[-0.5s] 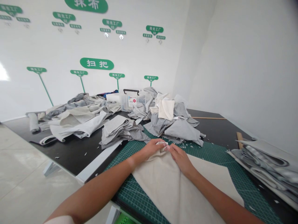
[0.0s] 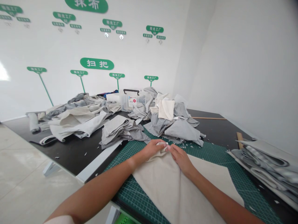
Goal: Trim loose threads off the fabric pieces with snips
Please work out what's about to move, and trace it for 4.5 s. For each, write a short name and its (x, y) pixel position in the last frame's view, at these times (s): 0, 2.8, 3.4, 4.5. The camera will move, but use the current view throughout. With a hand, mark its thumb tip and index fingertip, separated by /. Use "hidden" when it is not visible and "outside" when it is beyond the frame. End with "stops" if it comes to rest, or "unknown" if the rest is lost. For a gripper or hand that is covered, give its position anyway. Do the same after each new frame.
cream fabric piece: (179, 187) (176, 178) (172, 186) (172, 186)
left hand: (167, 144)/(168, 149) (159, 135)/(159, 138) (166, 145)/(166, 145) (166, 144)/(168, 145)

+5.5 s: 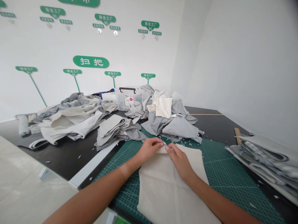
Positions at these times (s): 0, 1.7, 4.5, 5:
cream fabric piece: (170, 187) (171, 189) (205, 130) (204, 178)
left hand: (164, 144)/(165, 145) (165, 144)/(166, 145) (133, 106)/(133, 102) (143, 126)/(143, 123)

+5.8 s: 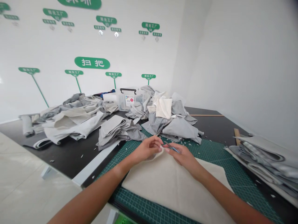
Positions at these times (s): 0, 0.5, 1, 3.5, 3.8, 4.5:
blue-handled thread snips: (173, 149) (173, 150) (171, 152) hidden hidden (168, 153)
left hand: (163, 150)/(163, 144) (164, 153)/(163, 153) stops
right hand: (167, 148)/(164, 147) (166, 151)/(166, 152) (165, 152)/(166, 153) unknown

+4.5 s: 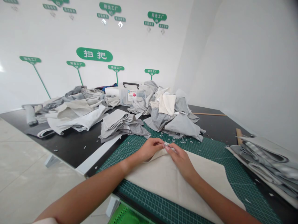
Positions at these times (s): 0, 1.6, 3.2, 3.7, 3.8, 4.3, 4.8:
cream fabric piece: (176, 179) (177, 176) (196, 175) (184, 180) stops
blue-handled thread snips: (171, 148) (181, 142) hidden hidden (213, 155) stops
left hand: (166, 145)/(166, 147) (164, 151)/(160, 153) (158, 120)/(155, 121) (158, 132)/(158, 137) (158, 133)/(158, 137) (158, 131)/(158, 135) (157, 132)/(155, 132)
right hand: (168, 147)/(166, 151) (174, 140)/(173, 144) unknown

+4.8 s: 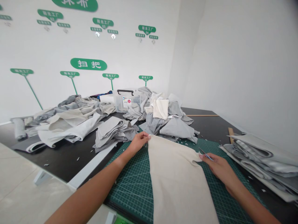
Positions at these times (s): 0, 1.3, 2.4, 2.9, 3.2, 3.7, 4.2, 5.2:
blue-handled thread snips: (206, 156) (206, 156) (206, 155) (206, 156) (198, 151) (183, 143) (164, 148) (165, 146)
left hand: (151, 137)/(150, 138) (151, 136)/(151, 138) (151, 137)/(152, 139) (152, 139)/(151, 139) (152, 137)/(151, 138) (155, 140)/(156, 141) (157, 145)/(157, 144) (157, 144)/(158, 143)

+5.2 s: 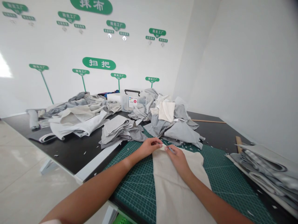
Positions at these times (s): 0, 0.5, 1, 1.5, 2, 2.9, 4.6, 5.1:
cream fabric piece: (179, 190) (179, 190) (179, 190) (179, 190) (180, 191) (179, 190) (207, 158) (207, 198)
left hand: (162, 146)/(163, 145) (163, 145)/(163, 145) (162, 144)/(163, 145) (162, 146)/(163, 146) (163, 147)/(164, 147) (164, 147)/(164, 146) (124, 126)/(121, 126) (151, 144)/(153, 143)

